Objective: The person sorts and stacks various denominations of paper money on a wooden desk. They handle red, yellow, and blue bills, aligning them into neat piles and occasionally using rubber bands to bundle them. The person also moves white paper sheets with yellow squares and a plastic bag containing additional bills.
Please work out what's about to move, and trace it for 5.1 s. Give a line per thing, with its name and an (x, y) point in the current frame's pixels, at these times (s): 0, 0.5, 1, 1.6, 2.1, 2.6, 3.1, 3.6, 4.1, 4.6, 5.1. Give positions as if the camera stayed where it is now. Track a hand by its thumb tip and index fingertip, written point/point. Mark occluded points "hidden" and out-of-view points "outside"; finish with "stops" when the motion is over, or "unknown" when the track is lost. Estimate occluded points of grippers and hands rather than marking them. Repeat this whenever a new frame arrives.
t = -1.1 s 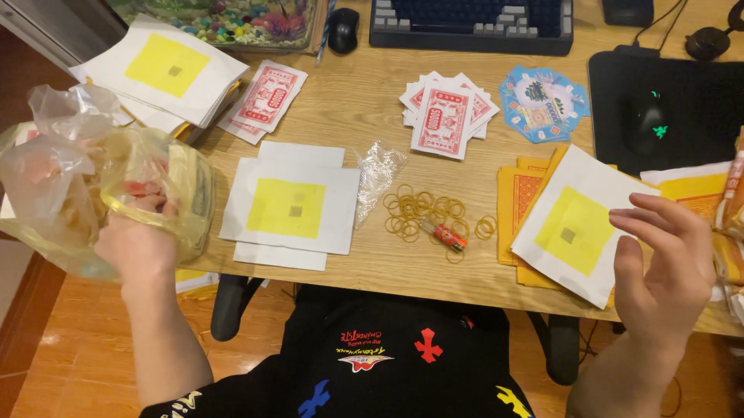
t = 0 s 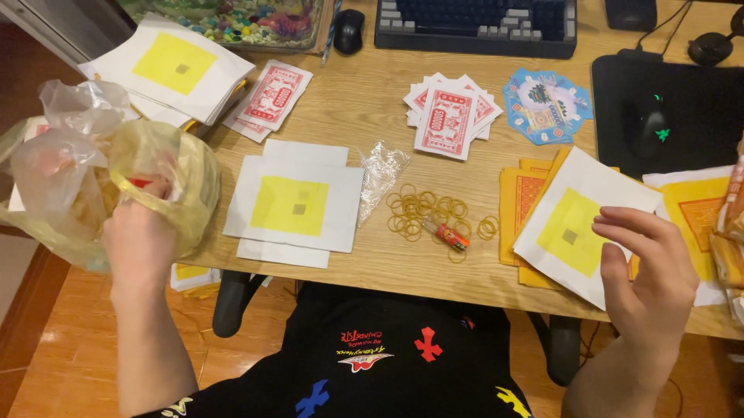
stack of 100-dollar bills: hidden (150, 202) (99, 226) (437, 217) (425, 207) (432, 206) (434, 196) (429, 204) (425, 218) (447, 247) (480, 261)
stack of 100-dollar bills: hidden hidden hidden hidden hidden hidden hidden hidden (392, 255) (409, 266) (433, 249)
left hand: (170, 206)/(167, 195) (166, 232)/(150, 218) (130, 263)/(119, 267) (433, 262)/(428, 194) (435, 227)/(417, 177) (439, 220)/(427, 190) (428, 232)/(428, 186) (427, 233)/(424, 181) (411, 214)/(424, 182) (443, 229)/(455, 216) (438, 246)/(453, 236)
right hand: (613, 238)/(598, 229) (601, 239)/(589, 232) (528, 238)/(516, 227) (414, 268)/(445, 201) (425, 250)/(445, 194) (432, 238)/(447, 193) (418, 248)/(449, 185) (423, 270)/(441, 197) (427, 278)/(443, 229) (444, 251)/(426, 236) (478, 238)/(470, 227)

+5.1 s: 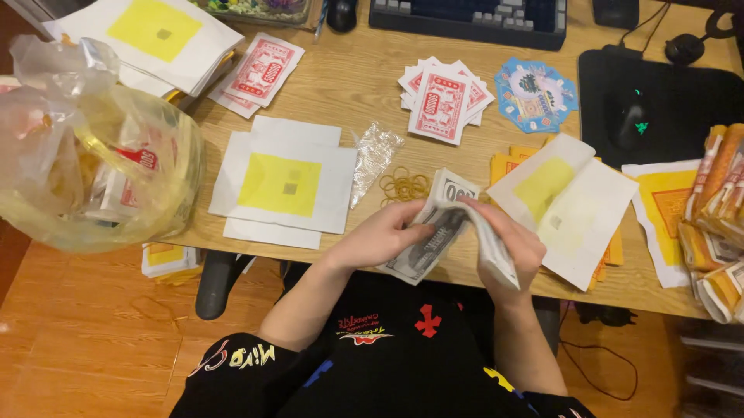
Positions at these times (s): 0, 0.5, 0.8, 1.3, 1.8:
stack of 100-dollar bills: (486, 236) (489, 192) (414, 207) (399, 197) hidden
stack of 100-dollar bills: (428, 230) (327, 144) (335, 146) (431, 188) (416, 193)
left hand: (433, 227)/(448, 217) (321, 147)/(321, 125) (327, 154)/(324, 132) (411, 212)/(436, 199) (419, 179)/(434, 189)
right hand: (478, 216)/(470, 206) (474, 193)/(486, 175) (404, 203)/(422, 167) (441, 192)/(438, 167) (419, 203)/(445, 164)

